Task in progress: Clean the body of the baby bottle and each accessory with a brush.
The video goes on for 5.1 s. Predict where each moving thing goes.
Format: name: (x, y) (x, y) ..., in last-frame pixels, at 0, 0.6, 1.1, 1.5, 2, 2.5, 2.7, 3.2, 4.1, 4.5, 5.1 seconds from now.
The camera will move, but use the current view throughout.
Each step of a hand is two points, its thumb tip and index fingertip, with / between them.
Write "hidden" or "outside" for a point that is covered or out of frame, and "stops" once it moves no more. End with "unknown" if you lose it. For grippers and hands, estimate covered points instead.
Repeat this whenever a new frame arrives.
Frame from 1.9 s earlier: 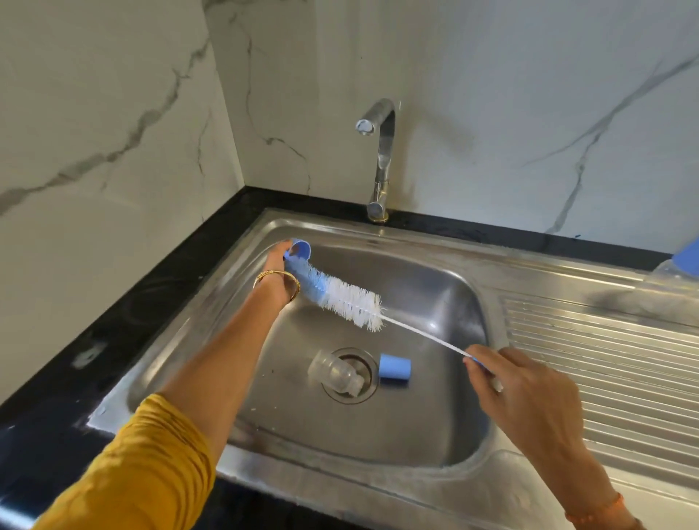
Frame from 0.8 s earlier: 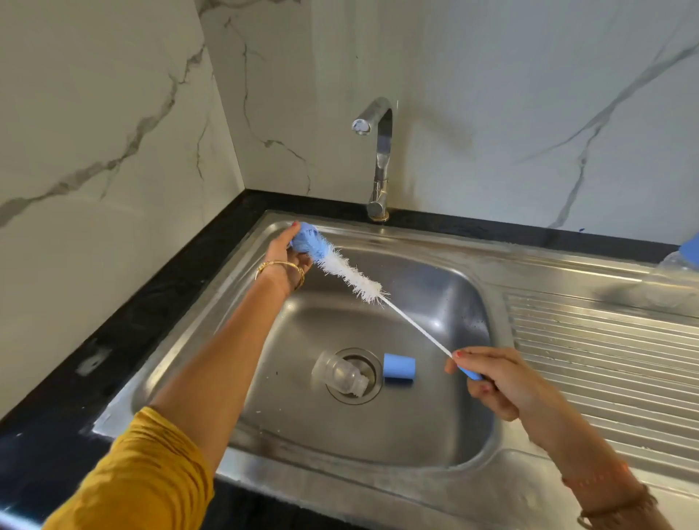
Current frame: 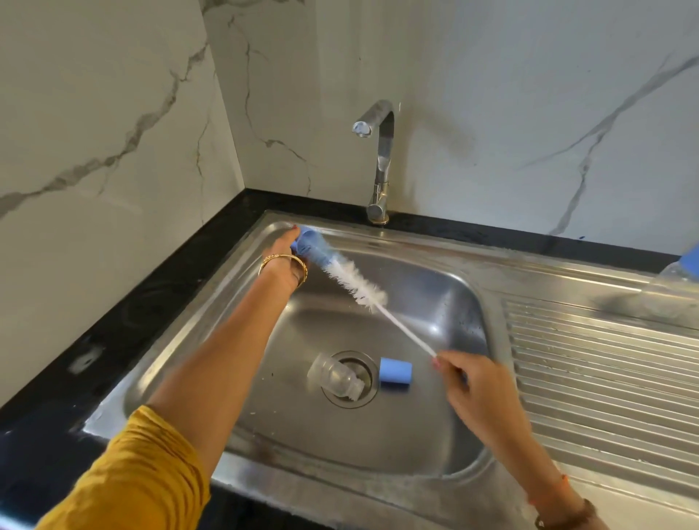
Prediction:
blue and white bottle brush: (377, 305) (376, 299) (371, 296) (359, 285) (361, 300) (355, 318) (361, 311) (365, 314) (369, 318) (397, 298) (400, 310)
blue bottle collar ring: (303, 239) (310, 237) (306, 242) (305, 231) (302, 239) (294, 257) (289, 253) (290, 256) (301, 246) stops
left hand: (298, 228)/(307, 233) (307, 227)/(312, 238) (306, 231)/(308, 237) (301, 220)/(305, 226) (301, 219)/(275, 238) (245, 259)/(244, 255) (276, 231)/(259, 259) (286, 237)/(277, 257) (287, 223)/(296, 240) (316, 258)/(308, 252) (306, 258)/(304, 233)
right hand: (435, 370)/(428, 380) (426, 358)/(431, 379) (431, 357)/(448, 396) (423, 352)/(434, 382) (435, 365)/(443, 400) (430, 376)/(445, 411) (444, 372)/(462, 406) (459, 380)/(470, 404) (426, 373)/(423, 394) (454, 344)/(450, 357) (477, 364)/(474, 375)

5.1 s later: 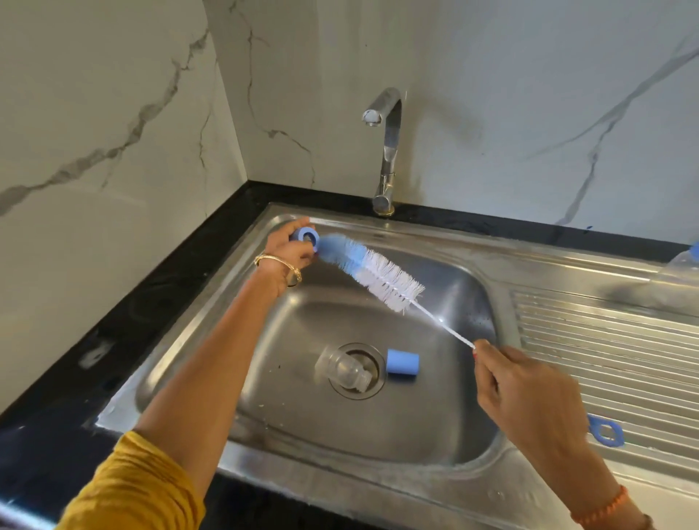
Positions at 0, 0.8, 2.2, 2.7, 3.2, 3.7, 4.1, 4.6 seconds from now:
blue and white bottle brush: (411, 302) (413, 297) (414, 300) (412, 303) (415, 297) (412, 299) (394, 316) (389, 300)
left hand: (313, 250)/(310, 225) (313, 227)/(314, 216) (306, 229)/(308, 215) (313, 229)/(317, 217) (310, 235)/(314, 221) (312, 229)/(315, 219) (316, 222)/(320, 211) (317, 228)/(326, 224)
right hand: (490, 354)/(486, 365) (488, 357)/(487, 364) (491, 368)/(495, 386) (488, 357)/(492, 386) (493, 355)/(494, 381) (490, 360)/(490, 382) (471, 366)/(471, 387) (443, 378)/(450, 392)

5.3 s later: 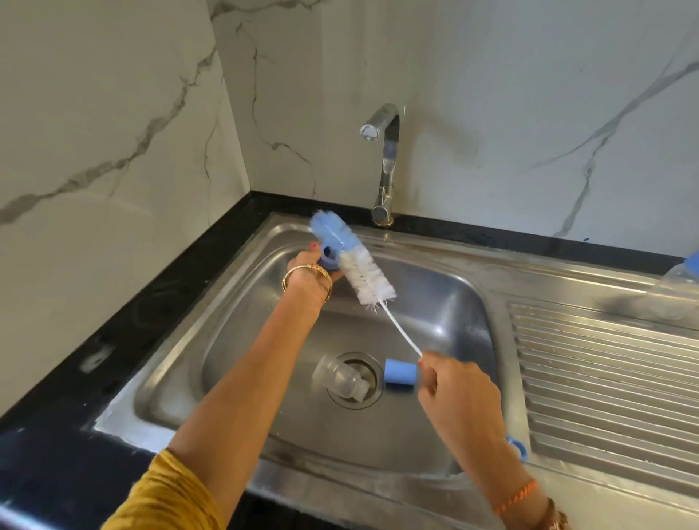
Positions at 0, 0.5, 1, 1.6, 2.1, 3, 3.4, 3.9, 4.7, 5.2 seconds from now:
blue and white bottle brush: (381, 302) (383, 319) (393, 296) (371, 298) (373, 278) (360, 308) (370, 303) (361, 330) (379, 338) (384, 335)
blue bottle collar ring: (330, 256) (342, 259) (350, 261) (346, 272) (358, 276) (346, 293) (340, 301) (317, 330) (284, 371) (284, 371)
clear baby bottle body: (337, 377) (337, 377) (337, 377) (337, 377) (337, 377) (337, 377) (337, 377) (337, 377) (337, 377) (336, 341)
left hand: (326, 247)/(332, 243) (334, 247)/(328, 253) (343, 246)/(344, 248) (347, 263)/(357, 260) (355, 265)/(360, 266) (341, 283)/(347, 273) (336, 287)/(339, 294) (300, 365)/(290, 353) (328, 398)/(342, 350) (337, 354)/(322, 330)
right hand: (429, 366)/(422, 373) (421, 380)/(411, 375) (441, 361)/(427, 347) (399, 360)/(384, 377) (400, 333)/(385, 344) (391, 362)/(378, 381) (396, 345)/(381, 357) (394, 367)/(383, 380) (416, 370)/(405, 380) (421, 364)/(411, 374)

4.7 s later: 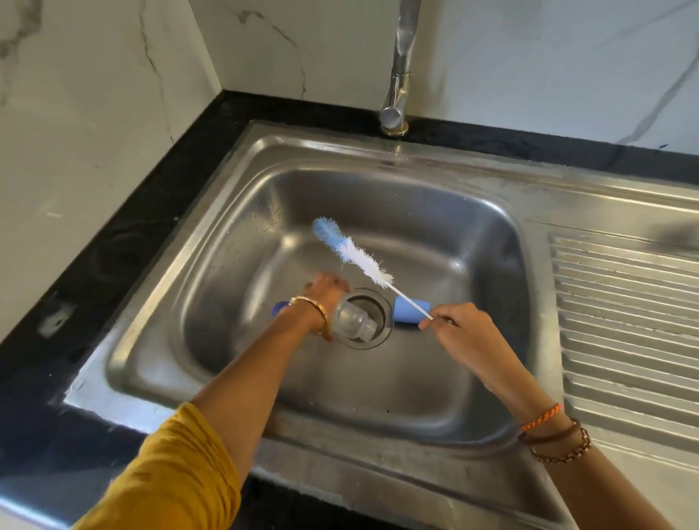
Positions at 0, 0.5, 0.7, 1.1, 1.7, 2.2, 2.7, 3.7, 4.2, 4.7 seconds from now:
blue and white bottle brush: (388, 284) (395, 279) (397, 282) (408, 287) (416, 272) (437, 259) (437, 258) (395, 277) (407, 262) (390, 280)
clear baby bottle body: (347, 319) (340, 279) (349, 296) (368, 332) stops
clear bottle nipple: hidden (370, 295) (370, 295) (362, 271) (351, 235) (342, 204) (303, 181) hidden hidden hidden
left hand: (332, 340)/(346, 288) (341, 292)/(324, 267) (331, 285)/(337, 267) (364, 317)/(373, 306) (361, 321)/(362, 309) (329, 200)/(334, 211) (303, 161)/(309, 173) (292, 146)/(309, 153) (314, 156)/(317, 169) (309, 145)/(324, 146)
right hand: (432, 321)/(418, 332) (437, 313)/(425, 322) (441, 312)/(427, 321) (451, 319)/(438, 327) (460, 310)/(454, 321) (495, 308)/(482, 319) (506, 341)/(498, 342) (446, 343)/(422, 355) (479, 390)/(470, 357) (444, 344)/(427, 358)

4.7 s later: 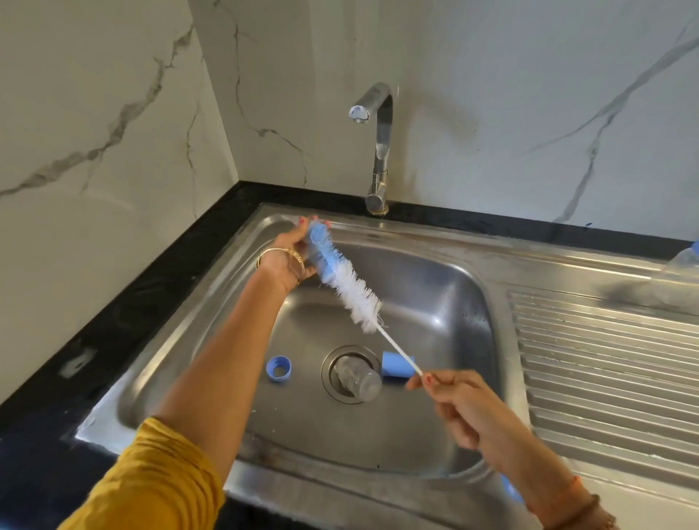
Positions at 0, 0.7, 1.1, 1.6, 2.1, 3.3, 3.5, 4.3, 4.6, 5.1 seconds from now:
blue and white bottle brush: (375, 323) (348, 322) (386, 336) (372, 314) (365, 282) (345, 280) (350, 286) (364, 303) (358, 293) (367, 305)
clear bottle nipple: hidden (279, 200) (304, 236) (325, 267) (355, 287) hidden hidden (342, 286) (342, 283) (333, 306)
left hand: (311, 219)/(322, 220) (280, 188)/(291, 185) (256, 255)/(247, 261) (324, 271)/(325, 262) (354, 292)/(356, 283) (345, 306)/(345, 297) (325, 293)/(326, 283) (336, 283)/(330, 282) stops
right hand: (423, 380)/(408, 390) (400, 407)/(391, 415) (463, 439)/(451, 408) (414, 366)/(400, 367) (397, 328)/(377, 334) (371, 326)/(355, 338) (382, 332)/(364, 344) (390, 353)/(371, 363) (387, 343)/(369, 353) (396, 356)/(376, 365)

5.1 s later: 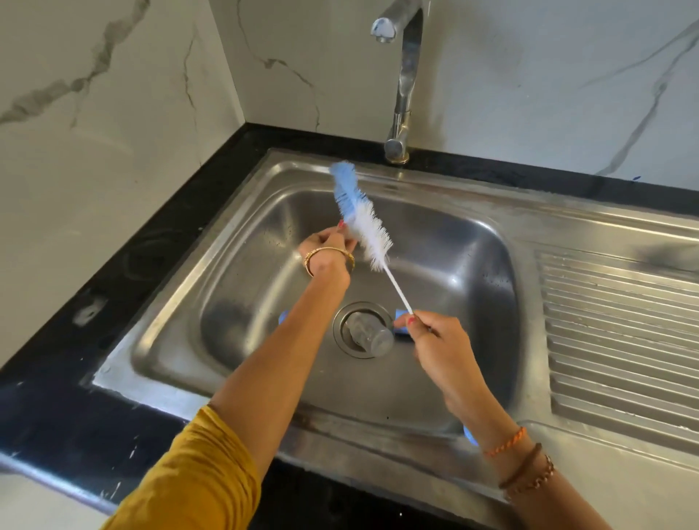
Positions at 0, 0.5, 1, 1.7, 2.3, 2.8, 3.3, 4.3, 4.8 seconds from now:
blue and white bottle brush: (383, 262) (390, 252) (390, 286) (448, 291) (466, 284) (426, 276) (394, 273) (387, 238) (385, 242)
clear bottle nipple: (346, 262) (337, 281) hidden hidden hidden (330, 331) stops
blue bottle cap: (401, 321) (401, 321) (401, 321) (401, 321) (420, 317) (322, 237) (312, 201) (283, 157) (292, 154)
left hand: (349, 234)/(343, 232) (342, 277)/(337, 280) (344, 327)/(336, 313) (397, 316)/(386, 295) (414, 322)/(413, 306) (313, 217)/(322, 236) (324, 190)/(315, 194) (294, 135)/(296, 144) (304, 134)/(298, 138)
right hand: (411, 316)/(390, 324) (419, 295)/(400, 302) (429, 322)/(413, 326) (486, 332)/(480, 347) (509, 318)/(497, 327) (477, 326)/(463, 329) (458, 371)/(447, 336) (485, 312)/(476, 349) (469, 336)/(480, 367)

